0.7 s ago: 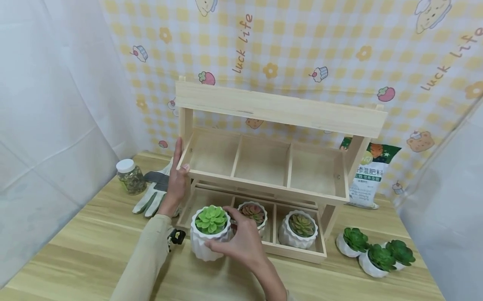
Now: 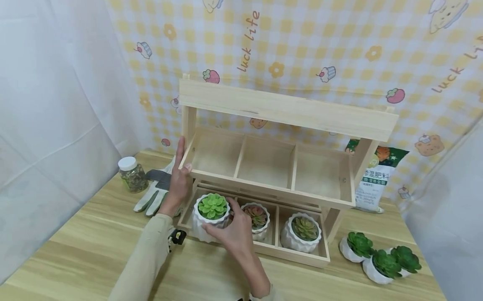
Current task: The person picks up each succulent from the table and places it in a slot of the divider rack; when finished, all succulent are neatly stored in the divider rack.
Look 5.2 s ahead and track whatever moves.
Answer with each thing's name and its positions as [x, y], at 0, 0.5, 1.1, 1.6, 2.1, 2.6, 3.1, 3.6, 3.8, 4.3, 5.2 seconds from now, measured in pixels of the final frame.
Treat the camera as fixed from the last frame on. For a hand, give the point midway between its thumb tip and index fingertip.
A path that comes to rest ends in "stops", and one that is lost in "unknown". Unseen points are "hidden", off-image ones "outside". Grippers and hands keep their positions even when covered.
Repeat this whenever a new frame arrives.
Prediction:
light green succulent in scalloped white pot: [211, 216] [212, 208] [211, 205] [210, 206] [208, 208] stops
right hand: [211, 212] [210, 204] [210, 202] [208, 205] [206, 207] [205, 210] [206, 214] [231, 243] [262, 255] [383, 257] [420, 260]

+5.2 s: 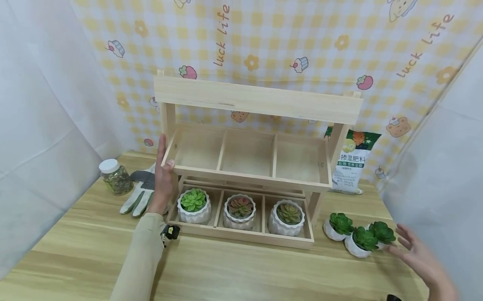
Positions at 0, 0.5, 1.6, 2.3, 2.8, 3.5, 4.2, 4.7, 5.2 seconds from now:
dark green succulent in small white pot: [380, 235] [382, 234] [380, 234] [386, 232] [395, 228] [396, 222] [387, 217] [375, 213] [370, 202]
right hand: [394, 234] [385, 236] [385, 239] [388, 236] [398, 229] [400, 226] [387, 220] [375, 216] [370, 203]

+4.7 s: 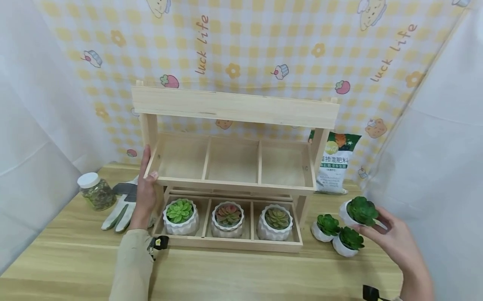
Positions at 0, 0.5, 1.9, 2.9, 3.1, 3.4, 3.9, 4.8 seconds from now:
dark green succulent in small white pot: [358, 212] [352, 202] [296, 166] [284, 166] [285, 170] stops
right hand: [358, 215] [353, 203] [294, 171] [284, 165] [284, 163] [306, 175] [358, 213] [355, 241]

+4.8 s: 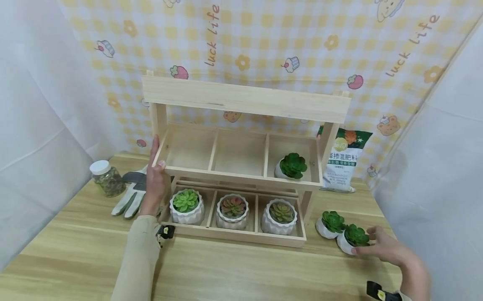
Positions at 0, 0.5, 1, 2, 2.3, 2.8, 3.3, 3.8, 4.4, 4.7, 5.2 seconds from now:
dark green succulent in small white pot: [353, 239] [352, 239] [353, 238] [369, 234] [371, 231] [372, 226] [372, 222] [365, 219] [334, 208] [311, 208] [279, 204]
right hand: [360, 240] [354, 245] [353, 242] [369, 237] [371, 234] [372, 228] [371, 224] [364, 224] [332, 213] [310, 211] [277, 207]

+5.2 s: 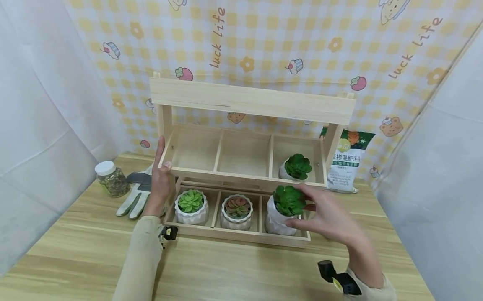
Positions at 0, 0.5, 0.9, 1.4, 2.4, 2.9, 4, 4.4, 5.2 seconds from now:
dark green succulent in small white pot: [286, 204] [265, 191] [256, 173] [251, 154] [245, 149] [244, 161] stops
right hand: [283, 207] [264, 194] [256, 176] [250, 156] [243, 145] [255, 152] [346, 206] [342, 213] [333, 225]

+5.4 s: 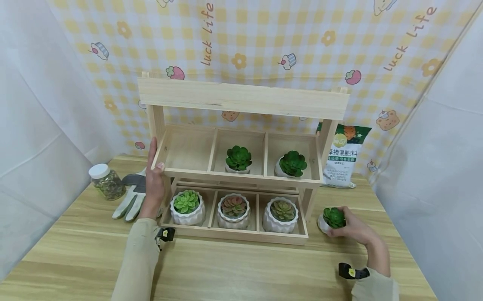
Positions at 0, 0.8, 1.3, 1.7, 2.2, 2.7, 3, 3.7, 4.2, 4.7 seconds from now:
dark green succulent in small white pot: [332, 221] [332, 220] [335, 217] [339, 215] [340, 214] [338, 216] [335, 217] [313, 218] [282, 215] [244, 217]
right hand: [330, 223] [330, 223] [333, 221] [336, 217] [338, 216] [335, 216] [335, 217] [315, 216] [287, 216] [245, 217]

